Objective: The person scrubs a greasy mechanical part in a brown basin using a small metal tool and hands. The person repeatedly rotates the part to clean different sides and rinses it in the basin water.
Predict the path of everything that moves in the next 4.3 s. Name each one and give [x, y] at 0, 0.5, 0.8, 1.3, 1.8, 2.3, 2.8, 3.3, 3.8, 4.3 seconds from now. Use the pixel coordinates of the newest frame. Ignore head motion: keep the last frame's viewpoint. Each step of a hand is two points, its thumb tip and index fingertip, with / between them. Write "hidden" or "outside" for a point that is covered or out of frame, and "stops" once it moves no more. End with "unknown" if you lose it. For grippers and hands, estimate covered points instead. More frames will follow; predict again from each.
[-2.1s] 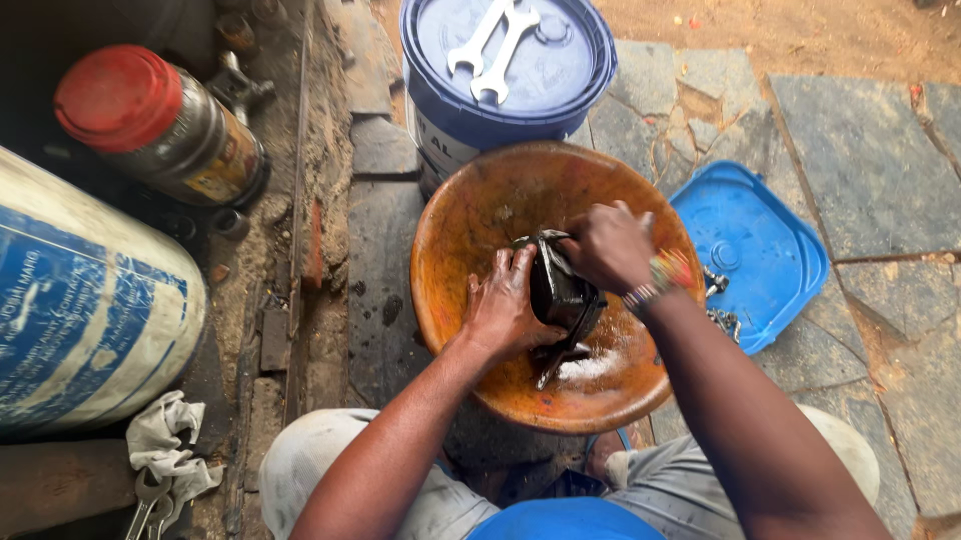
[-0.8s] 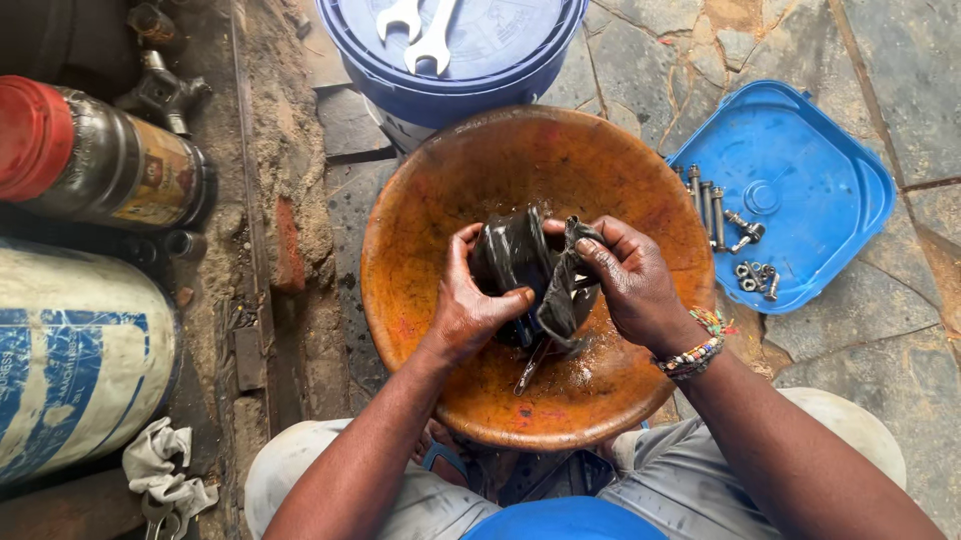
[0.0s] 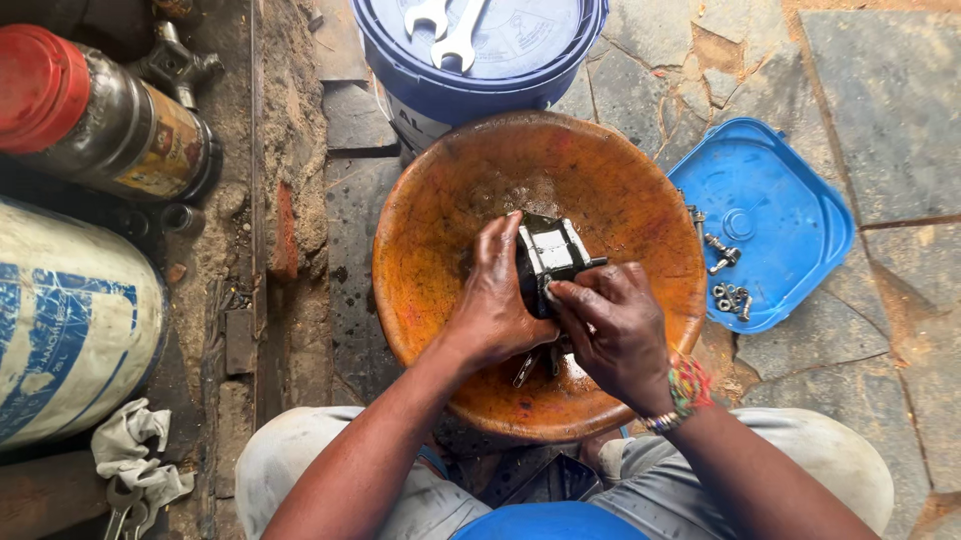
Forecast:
black metal engine mount with studs: [547, 264] [535, 277] [543, 274] [532, 284] [550, 292] [504, 278] [509, 289] [515, 301] [517, 302] [510, 297]
small dark oily rag: [556, 288] [567, 297] [560, 313] [557, 329] [580, 276] [551, 283] [471, 271] [487, 311] [523, 262] [510, 256]
left hand: [562, 337]/[506, 213] [551, 323]/[525, 213] [554, 320]/[526, 217] [548, 331]/[522, 228] [556, 343]/[529, 226] [545, 301]/[550, 287] [471, 278]/[466, 259] [511, 270]/[512, 268] [522, 274]/[515, 273] [517, 267]/[516, 259]
right hand: [557, 297]/[555, 282] [544, 223]/[555, 217] [549, 267]/[557, 266] [539, 251]/[546, 248] [578, 277]/[580, 266] [546, 301]/[530, 258] [534, 349]/[534, 243] [528, 346]/[546, 241] [532, 346]/[555, 239] [529, 344]/[554, 238]

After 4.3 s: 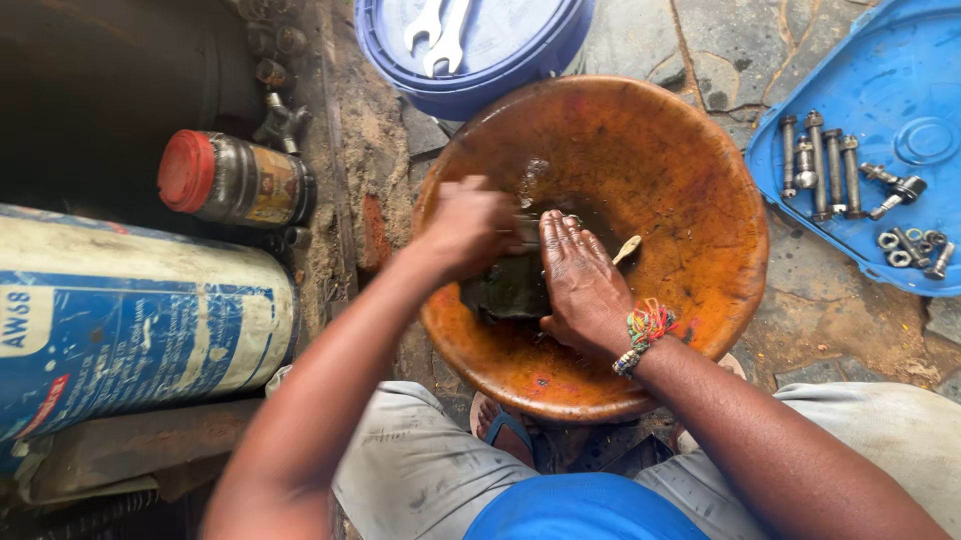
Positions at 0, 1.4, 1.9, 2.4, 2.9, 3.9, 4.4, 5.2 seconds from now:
black metal engine mount with studs: [515, 278] [511, 270] [492, 254] [492, 266] [507, 261] [517, 269] [523, 261] [523, 258]
small dark oily rag: [514, 240] [473, 269] [497, 263] [529, 242] [543, 253] [528, 250] [591, 288] [592, 319]
left hand: [521, 249]/[522, 242] [487, 288]/[479, 289] [513, 275]/[510, 266] [504, 281]/[501, 268] [525, 323]/[457, 212] [524, 313]/[472, 211] [531, 319]/[472, 208] [526, 313]/[499, 221]
right hand: [543, 319]/[549, 218] [541, 325]/[549, 222] [527, 318]/[509, 240] [543, 245]/[516, 226] [542, 273]/[523, 234] [510, 229]/[509, 217] [581, 290]/[580, 275] [676, 212]/[676, 222]

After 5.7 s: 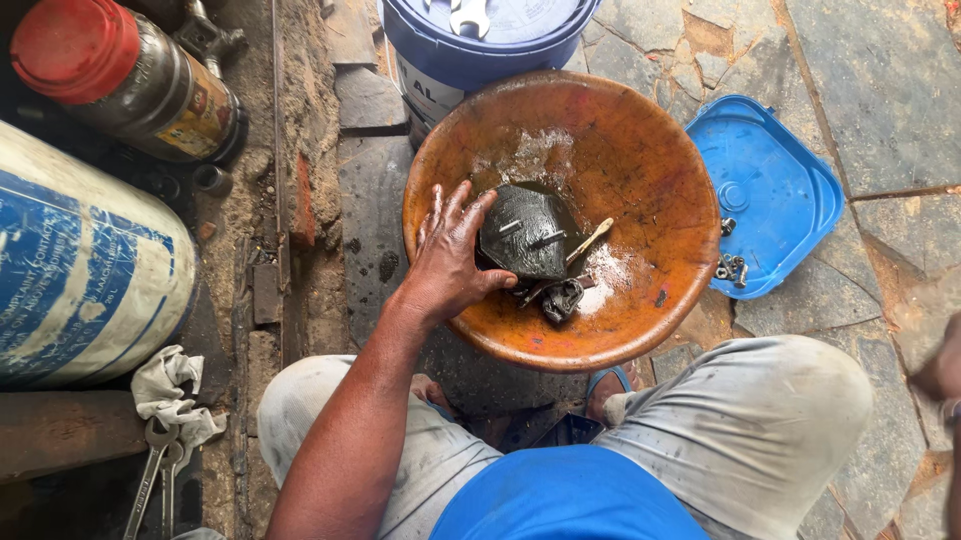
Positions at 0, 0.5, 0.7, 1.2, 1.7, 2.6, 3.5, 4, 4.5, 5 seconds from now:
small dark oily rag: [562, 301] [562, 301] [562, 301] [593, 213] [583, 273] [580, 251] [505, 201] [523, 199] [545, 214] [536, 213]
left hand: [514, 291]/[492, 196] [515, 296]/[487, 183] [516, 297]/[489, 183] [511, 299]/[484, 182] [512, 295]/[483, 180] [520, 293]/[474, 176] stops

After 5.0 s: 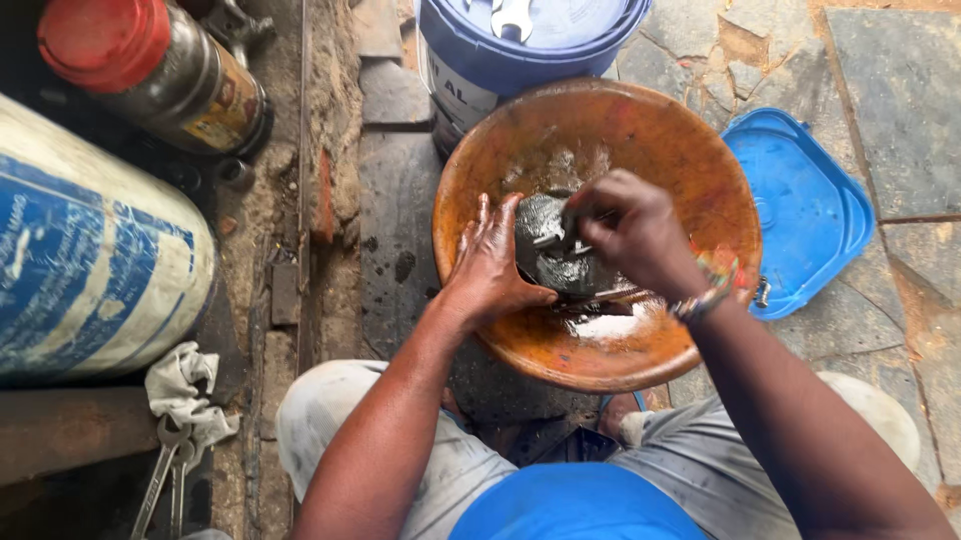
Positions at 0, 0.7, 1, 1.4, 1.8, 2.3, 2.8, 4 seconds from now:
small dark oily rag: [575, 228] [551, 266] [568, 231] [541, 217] [589, 225] [639, 229] [622, 248] [593, 254]
right hand: [577, 227]/[571, 213] [540, 216]/[551, 225] [561, 210]/[551, 205] [540, 210]/[548, 205] [617, 216]/[619, 192] [673, 232]/[664, 215] [612, 272]/[611, 231] [593, 258]/[589, 247]

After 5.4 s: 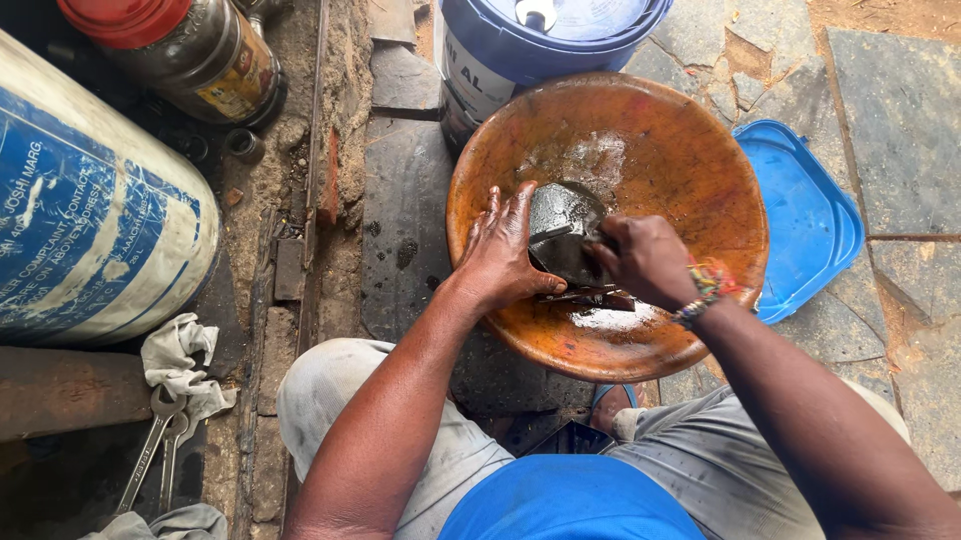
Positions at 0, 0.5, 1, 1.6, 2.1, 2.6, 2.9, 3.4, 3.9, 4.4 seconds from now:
small dark oily rag: [596, 252] [638, 190] [546, 228] [589, 198] [617, 253] [627, 254] [636, 205] [544, 237] [577, 218] [605, 238]
right hand: [590, 243]/[602, 244] [626, 193]/[628, 196] [562, 244]/[542, 228] [581, 184]/[590, 195] [612, 257]/[613, 235] [624, 258]/[618, 243] [638, 220]/[636, 211] [553, 247]/[543, 237] [577, 202]/[582, 213] [596, 233]/[601, 230]

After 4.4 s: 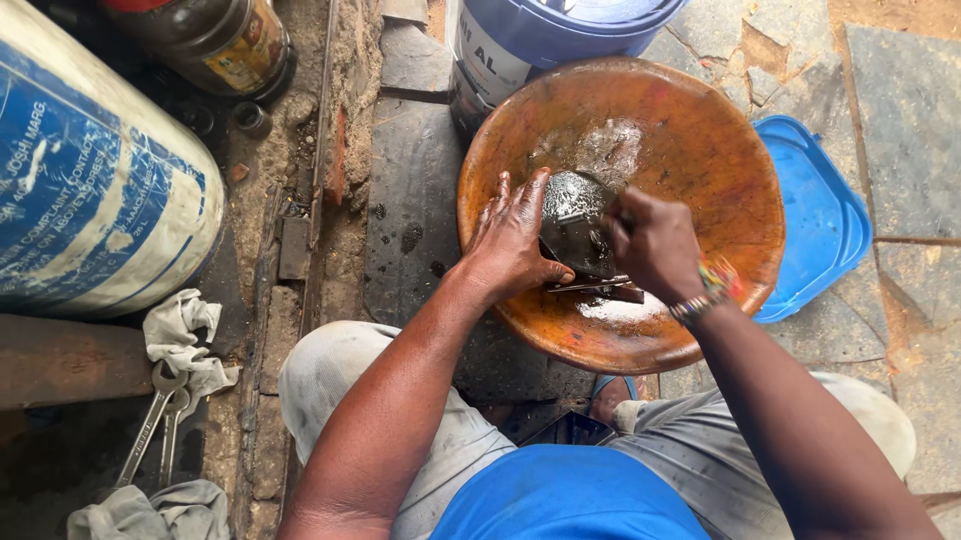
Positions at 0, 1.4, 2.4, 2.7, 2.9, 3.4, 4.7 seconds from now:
black metal engine mount with studs: [575, 225] [588, 235] [584, 213] [585, 210] [586, 205] [585, 180] [594, 180]
small dark oily rag: [616, 228] [610, 263] [617, 248] [624, 246] [621, 251] [658, 209] [607, 226]
left hand: [569, 281]/[540, 167] [589, 271]/[599, 159] [610, 178]/[577, 143] [584, 122]/[571, 151] [590, 141]/[565, 145] [588, 206]/[555, 117] [594, 254]/[553, 112]
right hand: [606, 223]/[611, 220] [604, 267]/[598, 243] [603, 268]/[600, 261] [609, 270]/[603, 270] [610, 273]/[608, 271] [652, 222]/[647, 204] [597, 221]/[598, 202]

